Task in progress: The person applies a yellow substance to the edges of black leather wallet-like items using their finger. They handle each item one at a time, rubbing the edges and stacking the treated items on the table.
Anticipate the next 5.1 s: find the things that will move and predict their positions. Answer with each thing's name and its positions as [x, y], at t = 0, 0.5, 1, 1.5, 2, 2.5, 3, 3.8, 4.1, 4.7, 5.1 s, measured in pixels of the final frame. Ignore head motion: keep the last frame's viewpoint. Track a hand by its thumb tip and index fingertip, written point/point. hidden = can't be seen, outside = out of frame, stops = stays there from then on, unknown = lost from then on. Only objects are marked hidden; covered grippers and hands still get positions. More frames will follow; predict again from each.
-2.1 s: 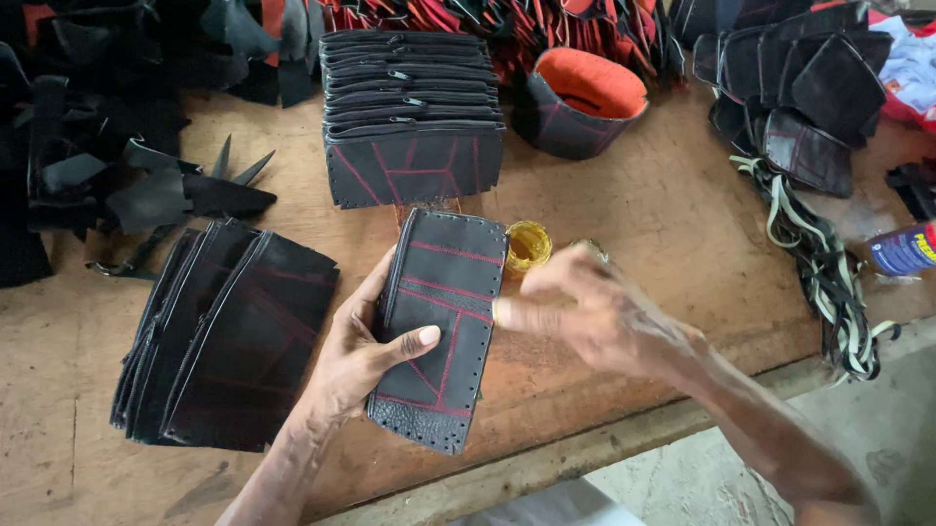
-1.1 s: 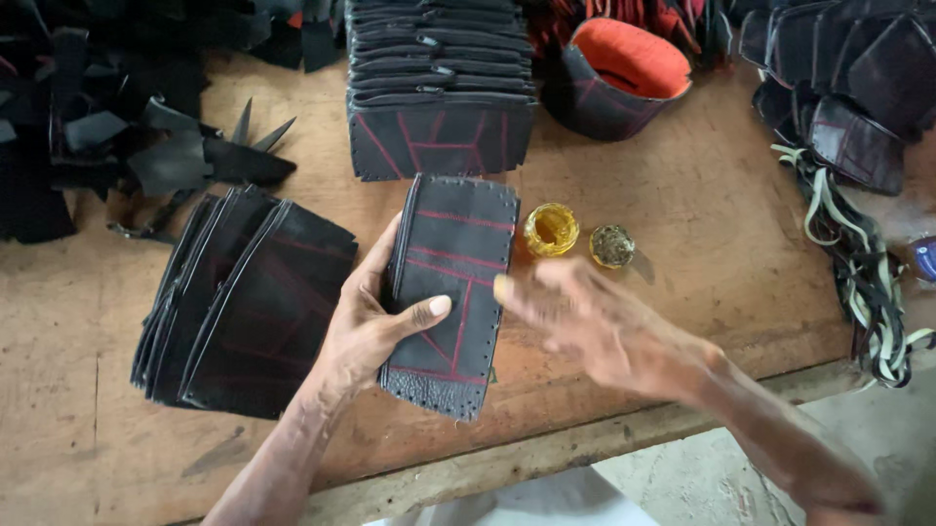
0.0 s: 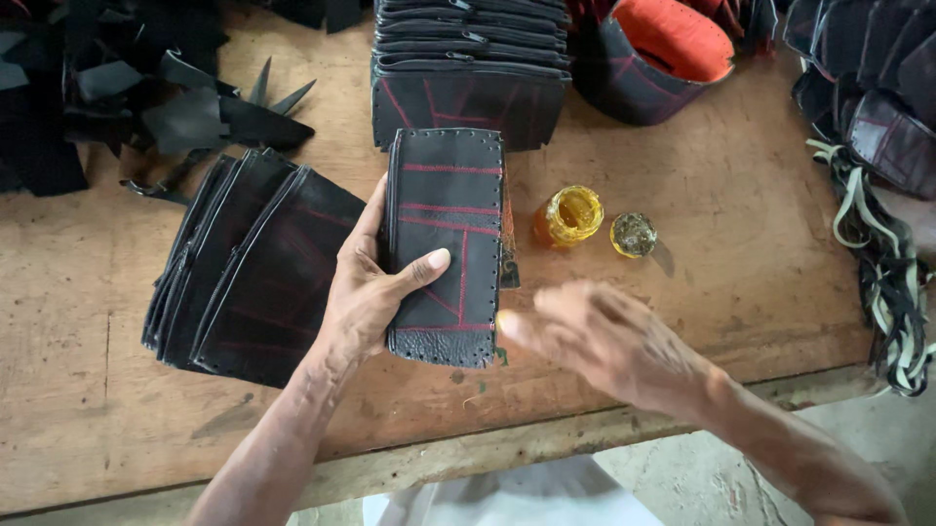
black leather zip wallet with red stitching: [445, 247] [436, 244] [433, 221] [435, 299] [446, 321] [449, 332] [444, 332] [428, 321] [417, 303] [405, 277] [399, 267]
left hand: [449, 259]/[404, 168] [441, 253]/[395, 167] [418, 258]/[415, 219] [433, 311]/[428, 287] [441, 356]/[430, 328] [438, 382]/[428, 353] [437, 378]/[422, 356] [426, 360]/[412, 334] [418, 339]/[405, 312] [408, 308]/[394, 288] [400, 308]/[385, 282]
right hand: [557, 344]/[511, 326] [545, 359]/[496, 353] [607, 274]/[599, 223] [609, 261]/[598, 211] [596, 333]/[610, 228] [563, 357]/[561, 230] [557, 354]/[558, 222] [516, 373]/[507, 253] [520, 451]/[471, 413] [496, 363]/[478, 310] [504, 358]/[475, 318]

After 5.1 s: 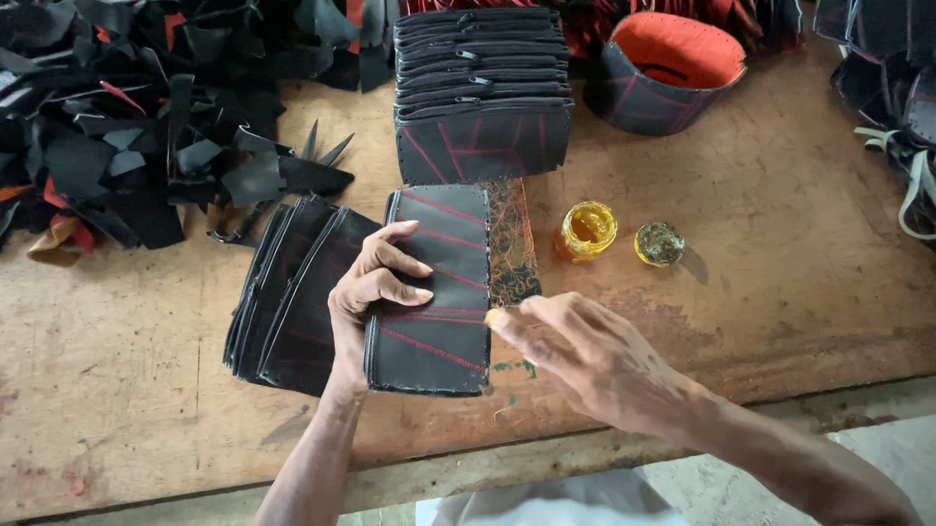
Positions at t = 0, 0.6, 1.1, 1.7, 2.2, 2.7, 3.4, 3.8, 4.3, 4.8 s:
black leather zip wallet with red stitching: [431, 289] [418, 290] [395, 254] [421, 258] [444, 272] [452, 252] [458, 259] [457, 262] [459, 263] [449, 251]
left hand: [435, 325]/[421, 303] [417, 298]/[406, 284] [403, 302]/[392, 246] [444, 297]/[439, 252] [458, 311]/[458, 261] [462, 284]/[470, 255] [471, 293]/[476, 252] [465, 293]/[470, 253] [463, 293]/[469, 257] [454, 281]/[463, 254]
right hand: [545, 368]/[505, 330] [531, 403]/[495, 380] [613, 288]/[599, 236] [643, 272]/[658, 209] [560, 347]/[552, 248] [547, 331]/[530, 284] [627, 270]/[601, 224] [648, 280]/[624, 233] [560, 342]/[576, 212] [539, 334]/[527, 285]

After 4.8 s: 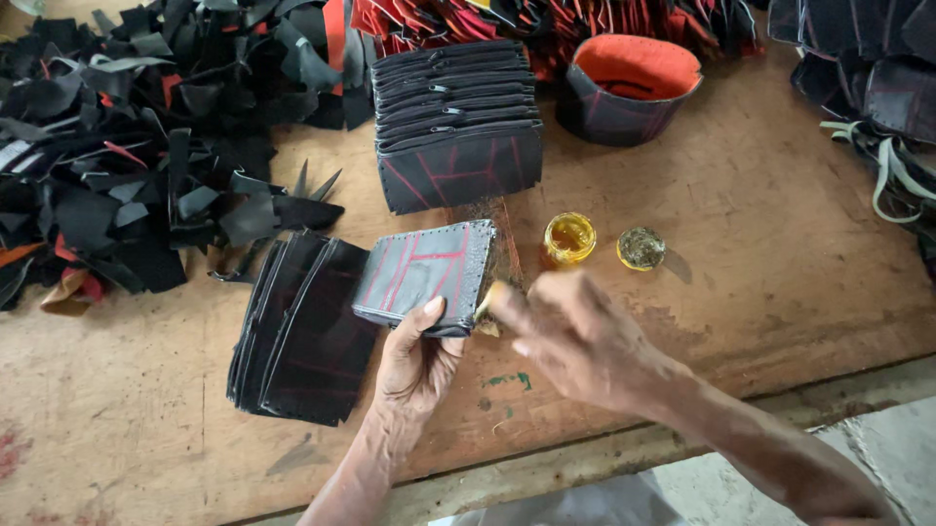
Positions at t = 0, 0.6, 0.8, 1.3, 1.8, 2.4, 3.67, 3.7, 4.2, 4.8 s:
black leather zip wallet with red stitching: [427, 276] [429, 279] [427, 282] [410, 275] [408, 274] [404, 275] [401, 277] [399, 276] [369, 318] [330, 360]
left hand: [434, 304]/[441, 277] [437, 304]/[446, 274] [440, 308]/[447, 273] [453, 319]/[435, 275] [454, 317]/[435, 276] [449, 315]/[428, 275] [444, 313]/[422, 273] [445, 314]/[423, 273] [418, 325]/[413, 296] [378, 310]/[381, 329]
right hand: [517, 349]/[495, 303] [516, 327]/[484, 309] [528, 319]/[493, 294] [565, 303]/[540, 257] [560, 344]/[524, 304] [548, 330]/[512, 298] [543, 322]/[527, 270] [547, 314]/[536, 246] [596, 294]/[581, 253] [530, 423]/[498, 321]

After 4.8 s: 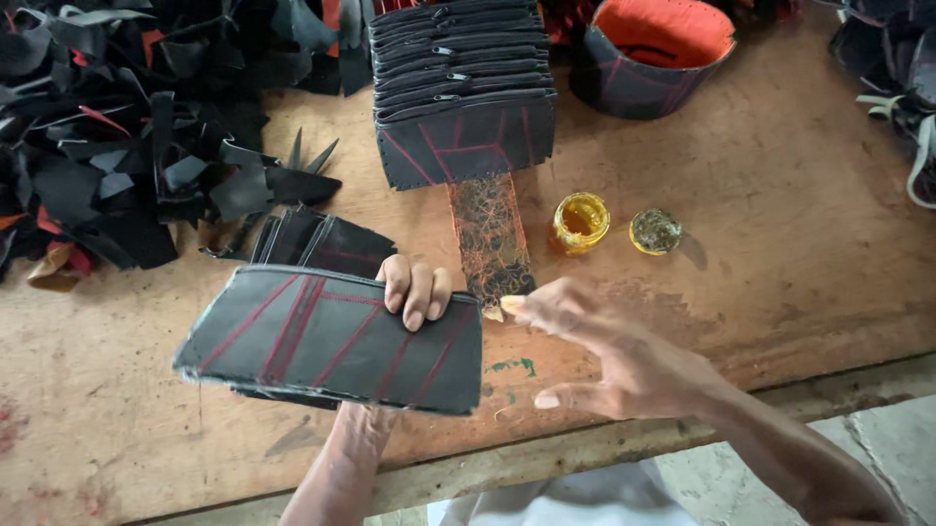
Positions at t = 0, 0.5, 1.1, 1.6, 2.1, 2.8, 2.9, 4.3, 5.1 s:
black leather zip wallet with red stitching: [333, 339] [324, 351] [289, 381] [280, 375] [269, 366] [264, 354] [264, 351] [496, 152] [497, 150]
left hand: [384, 287]/[387, 308] [369, 294]/[376, 317] [345, 317]/[345, 342] [327, 307]/[337, 332] [311, 291]/[328, 320] [311, 288]/[322, 313] [311, 286]/[319, 311] [441, 149]/[453, 131] [420, 155]/[431, 122]
right hand: [540, 407]/[510, 302] [517, 409]/[482, 320] [501, 418]/[461, 324] [491, 419]/[455, 345] [483, 420]/[441, 405] [480, 414]/[435, 390] [484, 426]/[438, 401] [503, 383]/[478, 351] [500, 387]/[476, 353]

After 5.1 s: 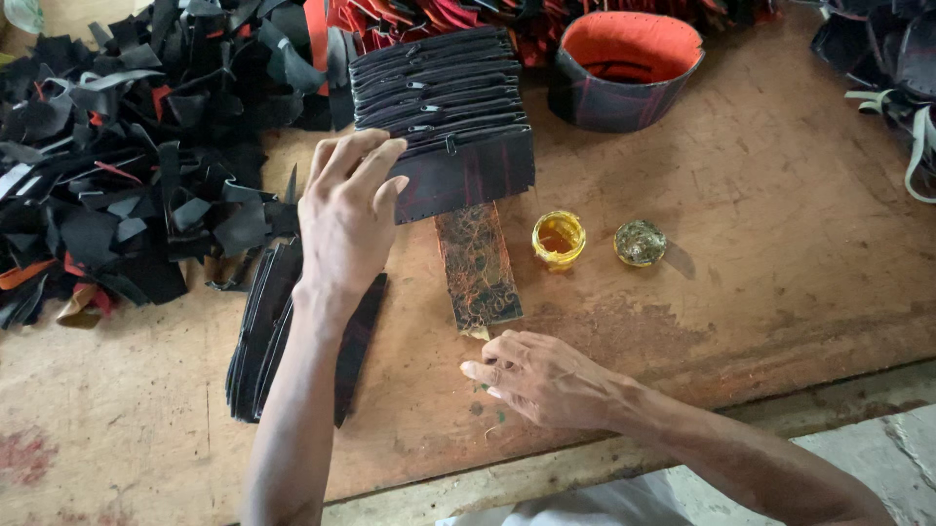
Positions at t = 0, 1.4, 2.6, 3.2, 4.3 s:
black leather zip wallet with red stitching: [455, 178] [435, 177] stops
black leather zip wallet with red stitching: [325, 339] [313, 334] [349, 332] [390, 319] [403, 306]
left hand: [396, 184]/[401, 153] [355, 309]/[305, 272] [369, 323]/[362, 291] [414, 317]/[405, 289] [410, 326]/[417, 290]
right hand: [490, 402]/[465, 369] [574, 318]/[558, 254] [630, 243]/[680, 160] [479, 385]/[448, 263] [476, 420]/[453, 282]

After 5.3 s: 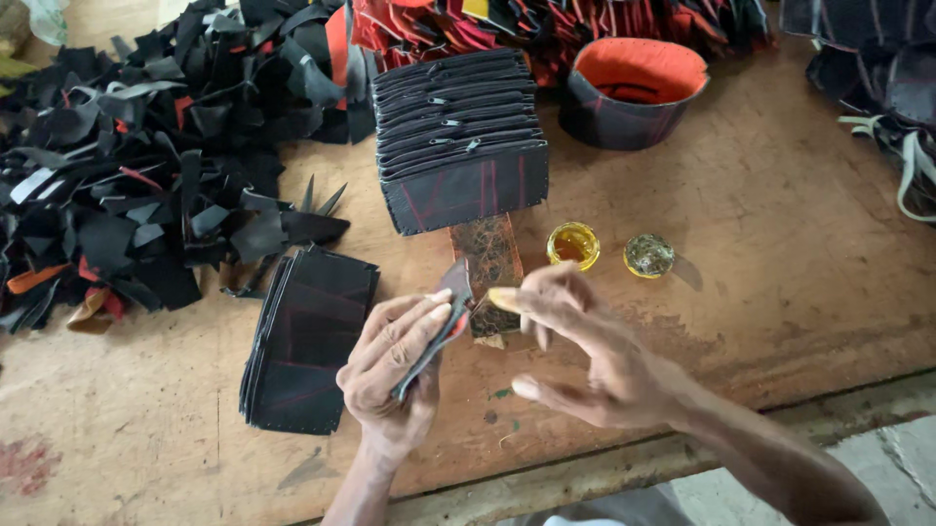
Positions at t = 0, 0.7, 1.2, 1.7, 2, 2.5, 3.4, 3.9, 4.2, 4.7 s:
black leather zip wallet with red stitching: [437, 324] [409, 324] [372, 299] [361, 308] [373, 313] [369, 322] [401, 373] [353, 358] [380, 367] [392, 384]
left hand: [439, 337]/[441, 307] [424, 320]/[412, 293] [393, 329]/[379, 291] [424, 336]/[393, 291] [438, 338]/[410, 300] [442, 337]/[414, 303] [443, 340]/[443, 321] [421, 331]/[402, 315] [439, 339]/[428, 317] [437, 354]/[436, 311]
right hand: [519, 394]/[521, 307] [598, 282]/[574, 232] [596, 300]/[568, 254] [615, 288]/[619, 250] [542, 381]/[533, 269] [523, 364]/[505, 272] [538, 388]/[509, 275] [569, 378]/[513, 286] [540, 377]/[495, 278] [706, 377]/[627, 286]

